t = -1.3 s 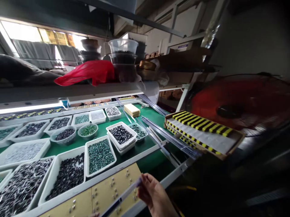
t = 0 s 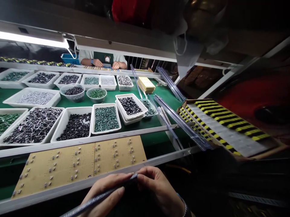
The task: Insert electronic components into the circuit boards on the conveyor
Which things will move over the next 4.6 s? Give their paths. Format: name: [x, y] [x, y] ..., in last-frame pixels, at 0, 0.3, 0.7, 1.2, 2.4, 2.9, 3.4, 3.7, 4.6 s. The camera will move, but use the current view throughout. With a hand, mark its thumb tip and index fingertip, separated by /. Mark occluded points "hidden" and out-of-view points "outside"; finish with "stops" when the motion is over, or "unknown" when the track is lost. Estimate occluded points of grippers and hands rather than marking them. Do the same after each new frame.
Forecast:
long clear plastic tube of chips: [96, 198] [105, 195] [95, 189] [83, 191] [84, 195] [79, 190] [77, 190] [79, 189] hidden
left hand: [121, 191]/[131, 176] [122, 190]/[127, 173] [114, 180]/[119, 166] [110, 171]/[115, 159] [116, 183]/[122, 166] [108, 172]/[114, 160] [107, 174]/[112, 160] [108, 171]/[113, 159] unknown
right hand: [137, 176]/[135, 178] [135, 170]/[134, 171] [131, 164]/[130, 167] [148, 159]/[142, 158] [133, 168]/[130, 171] [146, 153]/[139, 149] [144, 153]/[138, 149] [144, 154]/[139, 148] [142, 144]/[138, 142]

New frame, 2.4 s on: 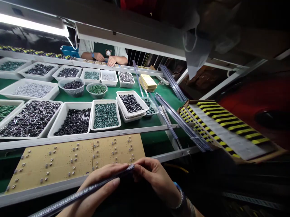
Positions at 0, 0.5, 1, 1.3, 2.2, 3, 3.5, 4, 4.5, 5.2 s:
long clear plastic tube of chips: [81, 193] [76, 188] [74, 188] [76, 186] hidden [61, 194] [44, 201] [47, 200] [44, 210] [56, 200]
left hand: [114, 182]/[121, 165] [107, 170]/[113, 158] [105, 172]/[110, 158] [106, 169]/[112, 158] unknown
right hand: [132, 168]/[129, 170] [145, 152]/[138, 148] [143, 152]/[137, 148] [143, 153]/[138, 147] [141, 143]/[137, 141] [141, 143]/[137, 138] [136, 149]/[132, 145] [116, 168]/[117, 168] [121, 160]/[122, 163] [117, 165]/[119, 163]

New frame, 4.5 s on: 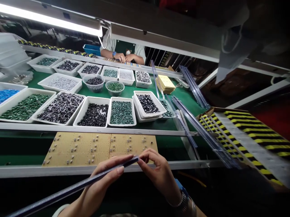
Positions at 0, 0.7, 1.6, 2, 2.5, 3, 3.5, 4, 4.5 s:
long clear plastic tube of chips: [72, 189] [82, 182] [74, 182] [68, 183] [80, 186] [67, 192] [62, 193] [64, 200] [78, 200]
left hand: [118, 167]/[124, 157] [117, 167]/[123, 158] [113, 162]/[120, 154] [114, 161]/[120, 154] [118, 167]/[125, 157] [121, 170]/[127, 160] [117, 165]/[124, 156] [121, 174]/[128, 163] [120, 181]/[128, 170]
right hand: [137, 159]/[138, 162] [134, 163]/[135, 162] [136, 144]/[137, 144] [140, 143]/[136, 140] [139, 156]/[135, 152] [137, 160]/[133, 162] [142, 154]/[135, 150] [143, 162]/[139, 155] [133, 172]/[131, 171]

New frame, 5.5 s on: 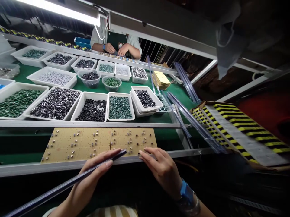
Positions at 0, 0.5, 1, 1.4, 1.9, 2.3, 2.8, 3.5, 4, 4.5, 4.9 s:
long clear plastic tube of chips: [66, 185] [73, 193] [46, 188] [43, 189] [38, 191] [37, 191] [40, 197] [37, 186] [37, 188] [36, 179] [28, 187]
left hand: [109, 160]/[115, 151] [115, 173]/[124, 161] [97, 159]/[105, 149] [96, 159]/[103, 149] [98, 158]/[104, 148] [98, 158]/[104, 149] [100, 164]/[107, 152] [94, 158]/[101, 148] [93, 160]/[100, 150] [95, 163]/[104, 155] [90, 156]/[99, 148]
right hand: [144, 157]/[140, 151] [125, 163]/[122, 162] [128, 155]/[122, 151] [127, 156]/[120, 151] [129, 156]/[121, 152] [129, 155]/[120, 150] [125, 160]/[122, 151] [128, 146]/[122, 142] [128, 149]/[121, 142] [114, 155]/[114, 158] [124, 136]/[120, 133]

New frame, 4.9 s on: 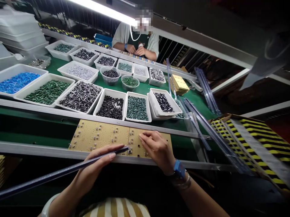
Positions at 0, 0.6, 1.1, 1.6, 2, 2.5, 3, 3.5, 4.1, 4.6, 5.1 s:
long clear plastic tube of chips: [64, 172] [62, 173] [55, 179] [53, 185] [54, 183] [44, 181] [43, 180] [42, 180] [41, 186] [38, 179] [38, 180]
left hand: [114, 153]/[121, 146] [113, 153]/[120, 145] [108, 156]/[115, 146] [109, 160]/[116, 150] [107, 158]/[114, 150] [99, 152]/[105, 143] [99, 151]/[105, 143] [98, 151]/[106, 142] [106, 160]/[115, 152] [99, 151]/[107, 143] [98, 151]/[106, 143]
right hand: [143, 139]/[138, 135] [139, 150]/[135, 141] [134, 149]/[134, 152] [132, 149]/[131, 156] [126, 151]/[123, 150] [125, 136]/[122, 133] [126, 138]/[123, 132] [130, 135]/[123, 132] [119, 154]/[118, 154] [126, 145]/[121, 142] [126, 146]/[121, 141]

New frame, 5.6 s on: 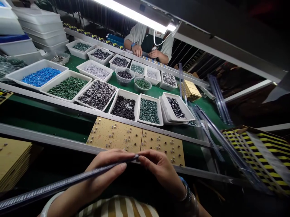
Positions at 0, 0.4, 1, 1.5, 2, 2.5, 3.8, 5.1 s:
long clear plastic tube of chips: [69, 181] [64, 174] [61, 172] [61, 173] [62, 172] [60, 175] [29, 172] [31, 171]
left hand: [121, 164]/[128, 155] [117, 157]/[123, 149] [115, 153]/[122, 145] [115, 155]/[122, 147] [115, 154]/[122, 146] [109, 158]/[116, 149] [92, 147]/[101, 139] [94, 151]/[103, 143]
right hand: [138, 157]/[134, 153] [138, 155]/[135, 154] [138, 157]/[133, 152] [137, 157]/[133, 152] [137, 157]/[132, 152] [139, 161]/[133, 154] [120, 152]/[115, 149] [117, 144]/[117, 145]

